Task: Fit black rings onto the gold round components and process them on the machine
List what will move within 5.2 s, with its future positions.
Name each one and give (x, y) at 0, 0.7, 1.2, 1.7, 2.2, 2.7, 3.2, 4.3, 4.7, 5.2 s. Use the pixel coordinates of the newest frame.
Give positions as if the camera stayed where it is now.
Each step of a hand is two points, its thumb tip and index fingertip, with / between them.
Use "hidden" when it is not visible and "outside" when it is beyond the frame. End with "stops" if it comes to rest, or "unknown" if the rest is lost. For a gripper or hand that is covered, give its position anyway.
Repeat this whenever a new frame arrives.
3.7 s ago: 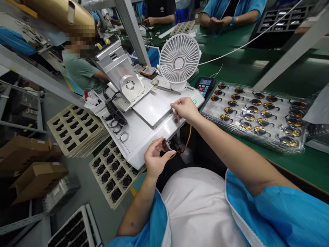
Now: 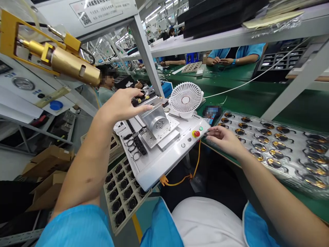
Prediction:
black ring: hidden hidden hidden hidden (197, 178) (189, 178) (187, 179) (182, 178) (181, 185) (197, 187)
gold round component: (222, 126) (222, 126) (222, 126) (222, 126) (222, 126) (222, 124) hidden hidden (177, 162) (194, 161)
left hand: (151, 110)/(145, 100) (142, 98)/(141, 100) (152, 114)/(145, 97) (161, 162)/(157, 145) (195, 184)/(194, 169) (190, 182)/(189, 168) (188, 184)/(186, 172) (180, 185)/(184, 165) (187, 196)/(176, 166) (205, 206)/(194, 170)
right hand: (205, 138)/(208, 132) (204, 138)/(207, 134) (207, 140)/(208, 135) (201, 144)/(202, 129) (199, 192)/(194, 163) (218, 125)/(218, 123) unknown

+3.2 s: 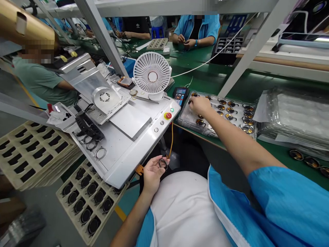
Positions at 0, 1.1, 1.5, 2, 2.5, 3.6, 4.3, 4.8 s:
black ring: (162, 163) (156, 164) (157, 172) (171, 169) (170, 170) (160, 166) (160, 165) (146, 157)
gold round component: hidden hidden (150, 150) (166, 145) (169, 150) (162, 163) (161, 164) (145, 157)
left hand: (163, 168)/(161, 157) (155, 173)/(158, 151) (163, 181)/(149, 154) (179, 183)/(168, 154) (175, 176)/(172, 158) (165, 176)/(154, 157) (164, 174)/(154, 158) (148, 163)/(141, 152)

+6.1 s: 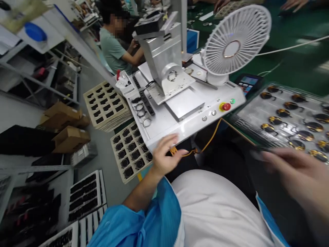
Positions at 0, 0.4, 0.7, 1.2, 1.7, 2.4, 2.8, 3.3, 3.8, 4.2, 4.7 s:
black ring: hidden (168, 19) (168, 19) (162, 24) hidden hidden (206, 145) (195, 144) (193, 151) (207, 155) (196, 150)
black ring: hidden (125, 135) (117, 130) (94, 73) (129, 36) outside outside outside hidden hidden hidden
gold round component: (265, 95) (265, 95) (265, 95) (265, 95) (265, 95) (265, 95) (265, 95) (265, 95) (247, 111) (231, 127) (201, 132)
left hand: (180, 149)/(175, 136) (128, 134)/(129, 131) (123, 128)/(120, 124) (118, 73)/(110, 50) outside (172, 77)/(165, 39) (207, 150)/(204, 138) (202, 147)/(198, 137) (197, 155)/(196, 144) (212, 160)/(212, 140) (202, 156)/(202, 135)

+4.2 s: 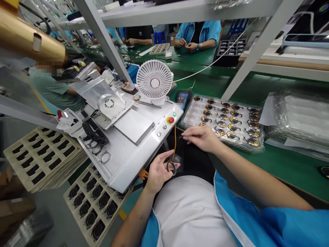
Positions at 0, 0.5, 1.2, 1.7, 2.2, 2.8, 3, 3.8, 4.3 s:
black ring: (171, 168) (162, 167) (177, 172) (175, 173) (172, 172) (162, 168) (162, 168) (160, 168) (152, 160)
gold round component: (181, 136) (161, 149) (168, 147) (172, 152) (171, 151) (162, 167) (163, 167) (161, 168) (152, 160)
left hand: (171, 174)/(169, 154) (162, 174)/(161, 152) (179, 181)/(171, 155) (177, 182)/(176, 163) (175, 180)/(167, 157) (164, 177)/(157, 160) (163, 178)/(156, 160) (164, 176)/(155, 162) (155, 167)/(146, 157)
right hand: (184, 135)/(181, 135) (155, 126)/(159, 127) (164, 151)/(165, 151) (168, 157)/(170, 154) (170, 154)/(171, 153) (161, 171)/(168, 162) (162, 170)/(167, 160) (155, 171)/(165, 165) (146, 158)/(156, 153)

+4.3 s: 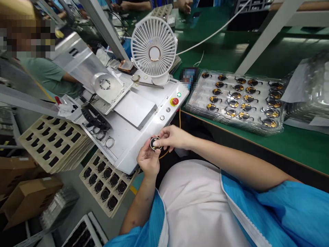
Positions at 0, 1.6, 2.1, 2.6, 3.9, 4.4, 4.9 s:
black ring: (155, 143) hidden hidden hidden hidden hidden outside
black ring: hidden hidden (88, 41) (88, 41) hidden hidden (173, 143)
black ring: hidden hidden (96, 173) (83, 169) (54, 33) stops
gold round component: (155, 143) hidden hidden hidden hidden hidden outside
left hand: (159, 150)/(149, 140) (139, 154)/(131, 148) (100, 171)/(99, 166) (88, 170)/(84, 165) (88, 71)/(75, 51) (146, 146)/(145, 136) (175, 146)/(170, 135)

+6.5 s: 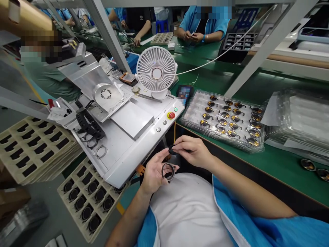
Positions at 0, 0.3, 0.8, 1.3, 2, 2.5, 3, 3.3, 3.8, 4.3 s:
black ring: (168, 172) (155, 162) (164, 170) (173, 171) (161, 161) (162, 164) (162, 166) (162, 166) (162, 164) (151, 157)
gold round component: (173, 150) (157, 145) (151, 147) (170, 146) (170, 155) (164, 164) (164, 166) (162, 166) (162, 164) (151, 157)
left hand: (168, 183)/(167, 150) (156, 170)/(156, 148) (169, 176)/(149, 152) (179, 182)/(170, 155) (165, 171)/(156, 154) (167, 176)/(156, 156) (166, 177)/(156, 158) (165, 177)/(155, 157) (167, 174)/(156, 159) (157, 163)/(148, 151)
right hand: (176, 150)/(172, 154) (159, 126)/(163, 128) (154, 135)/(160, 137) (167, 147)/(170, 147) (166, 159)/(171, 158) (163, 167)/(167, 157) (164, 168)/(169, 158) (161, 167)/(167, 157) (156, 167)/(169, 164) (150, 114)/(156, 115)

